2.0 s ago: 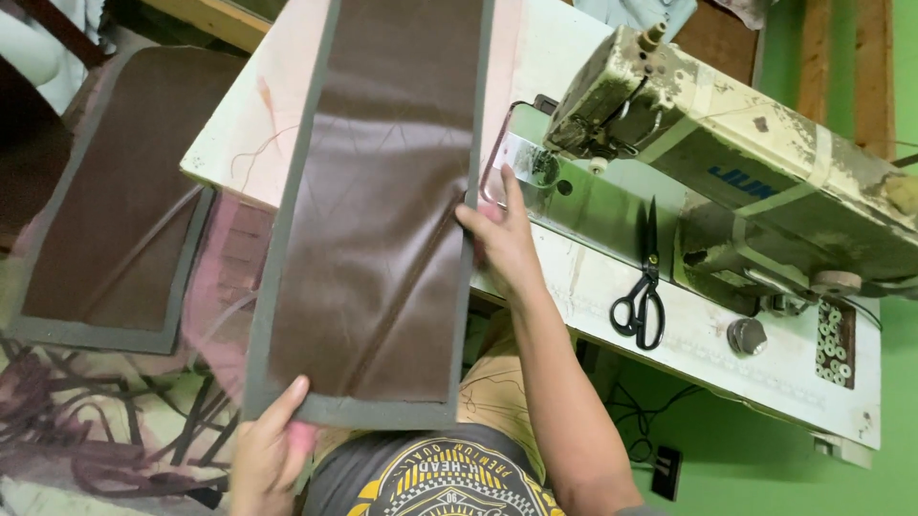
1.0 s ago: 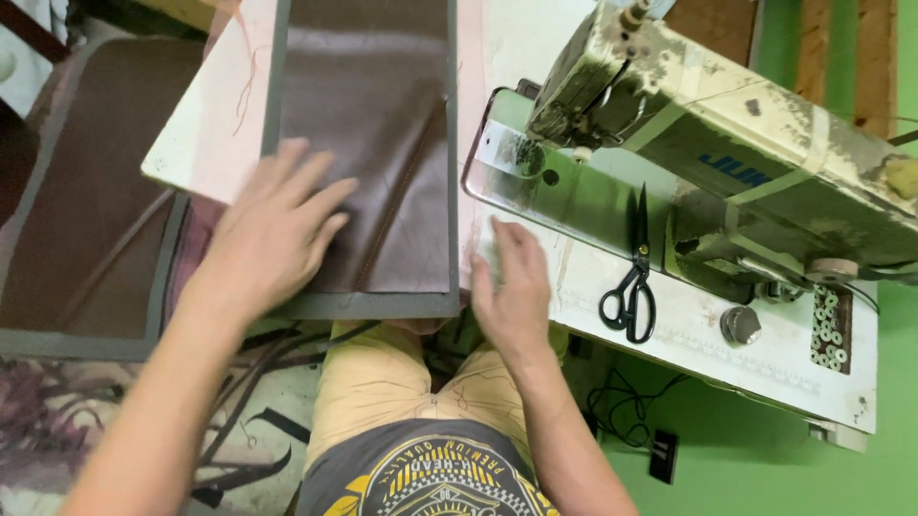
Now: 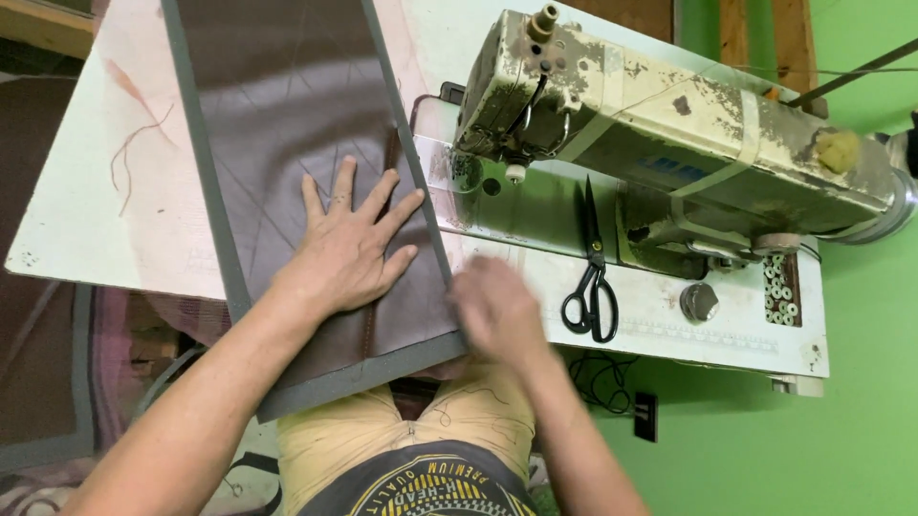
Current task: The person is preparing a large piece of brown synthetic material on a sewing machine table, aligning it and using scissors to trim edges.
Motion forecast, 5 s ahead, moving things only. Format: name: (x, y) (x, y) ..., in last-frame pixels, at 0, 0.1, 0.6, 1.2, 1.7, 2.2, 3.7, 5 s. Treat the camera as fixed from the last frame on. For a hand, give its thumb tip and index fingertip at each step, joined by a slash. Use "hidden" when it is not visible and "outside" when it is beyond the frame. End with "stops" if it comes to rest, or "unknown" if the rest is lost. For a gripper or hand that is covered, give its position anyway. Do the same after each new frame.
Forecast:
brown synthetic leather panel with gray foam and pink mesh backing: (308, 165) (303, 168) (304, 157) (324, 139) (354, 119) (355, 114) (357, 107) (353, 119)
left hand: (415, 252)/(418, 196) (414, 250)/(416, 195) (410, 235)/(414, 179) (427, 237)/(426, 167) (431, 192)/(448, 153) (441, 201)/(445, 152) (438, 241)/(425, 170) (430, 247)/(432, 176)
right hand: (451, 290)/(450, 280) (484, 217)/(489, 222) (468, 199)/(461, 195) (524, 170)/(532, 185) (463, 253)/(455, 229) (467, 231)/(455, 203) (677, 297)/(696, 291) (474, 274)/(449, 247)

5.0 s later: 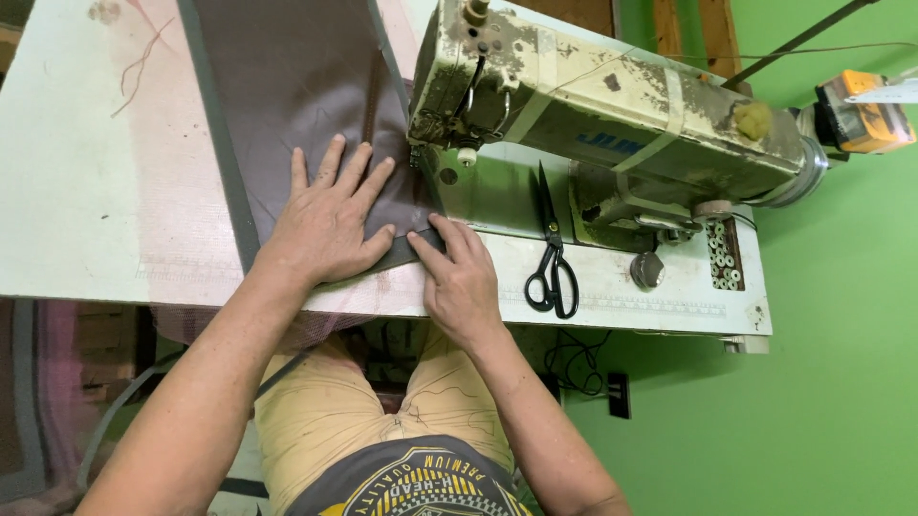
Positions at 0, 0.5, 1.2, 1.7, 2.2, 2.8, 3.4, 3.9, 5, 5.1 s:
brown synthetic leather panel with gray foam and pink mesh backing: (304, 112) (301, 111) (299, 113) (303, 106) (312, 94) (320, 76) (323, 60) (286, 67) (351, 321) (362, 319)
left hand: (393, 237)/(389, 167) (390, 232)/(399, 178) (389, 231)/(399, 179) (390, 227)/(399, 173) (391, 200)/(402, 146) (396, 169)/(404, 116) (400, 145)/(404, 92) (342, 125)/(330, 87) (384, 217)/(382, 161) (390, 223)/(376, 155)
right hand: (437, 260)/(412, 235) (446, 235)/(428, 204) (439, 258)/(422, 227) (438, 251)/(427, 218) (437, 228)/(426, 193) (434, 210)/(431, 172) (438, 190)/(433, 158) (456, 197)/(462, 231) (437, 221)/(436, 197) (464, 226)/(468, 200)

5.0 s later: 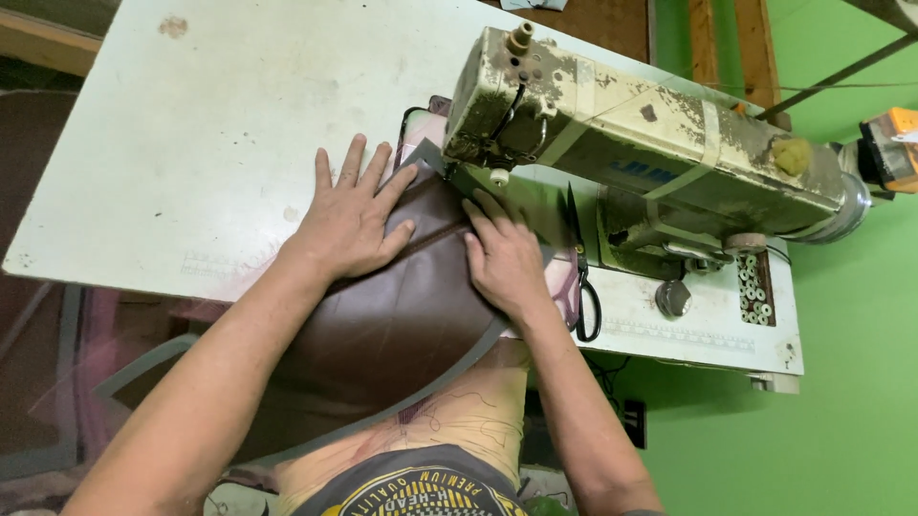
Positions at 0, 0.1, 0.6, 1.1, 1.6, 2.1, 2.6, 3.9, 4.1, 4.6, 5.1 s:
brown synthetic leather panel with gray foam and pink mesh backing: (373, 327) (383, 326) (380, 324) (385, 323) (389, 331) (399, 334) (400, 332) (414, 351) (414, 349) (396, 346) (389, 340)
left hand: (412, 228)/(414, 173) (418, 234)/(408, 168) (430, 242)/(442, 202) (433, 245)/(446, 204) (442, 247)/(454, 208) (452, 254)/(459, 214) (454, 241)/(466, 205) (460, 284)/(435, 224) (454, 289)/(427, 222) (456, 276)/(421, 201) (456, 282)/(423, 206)
right hand: (462, 235)/(463, 211) (489, 241)/(495, 216) (879, 167)/(856, 176) (870, 168)/(852, 170) (859, 190)/(837, 188) (865, 181)/(844, 189) (862, 179)/(847, 197) (534, 274)/(535, 244) (473, 277)/(487, 241) (469, 252)/(483, 215) (487, 310)/(486, 311)

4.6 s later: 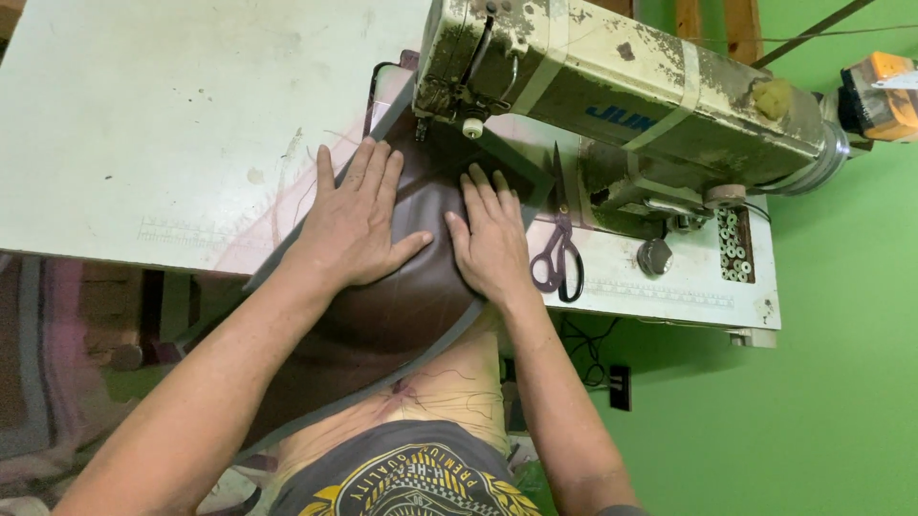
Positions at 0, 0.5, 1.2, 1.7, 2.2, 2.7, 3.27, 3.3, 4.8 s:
brown synthetic leather panel with gray foam and pink mesh backing: (376, 312) (368, 306) (370, 281) (359, 293) (361, 297) (368, 300) (367, 304) (366, 305) (367, 351)
left hand: (434, 238)/(396, 161) (435, 244)/(399, 167) (428, 290)/(432, 246) (416, 295)/(428, 259) (384, 279)/(384, 248) (370, 284)/(380, 247) (370, 279)/(382, 249) (374, 279)/(382, 251) (404, 278)/(379, 268)
right hand: (448, 215)/(462, 176) (468, 272)/(467, 275) (644, 262)/(666, 253) (498, 232)/(487, 206) (439, 179)/(420, 150) (419, 296)/(400, 268) (450, 376)/(447, 378) (454, 368)/(447, 365) (460, 327)/(468, 307)

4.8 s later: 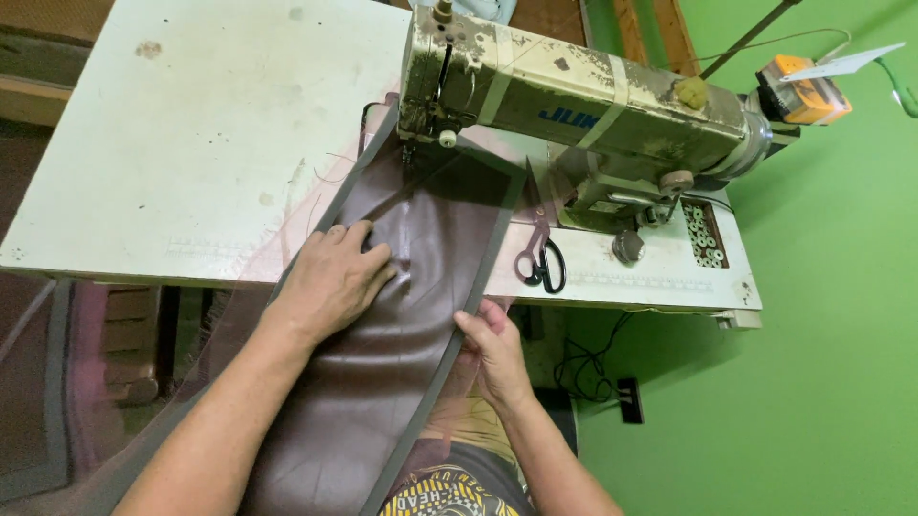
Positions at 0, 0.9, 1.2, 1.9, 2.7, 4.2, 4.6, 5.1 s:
black tailor's scissors: (541, 232) (541, 232) (535, 221) (673, 350) (721, 255) (714, 267) stops
left hand: (398, 267)/(376, 263) (391, 266)/(383, 214) (392, 266)/(383, 212) (391, 267)/(382, 213) (389, 263)/(383, 206) (393, 238)/(381, 191) stops
right hand: (454, 313)/(461, 298) (560, 237)/(546, 193) (529, 218)/(570, 186) (660, 327)/(704, 295) (727, 239)/(755, 240) (419, 217)/(426, 182) stops

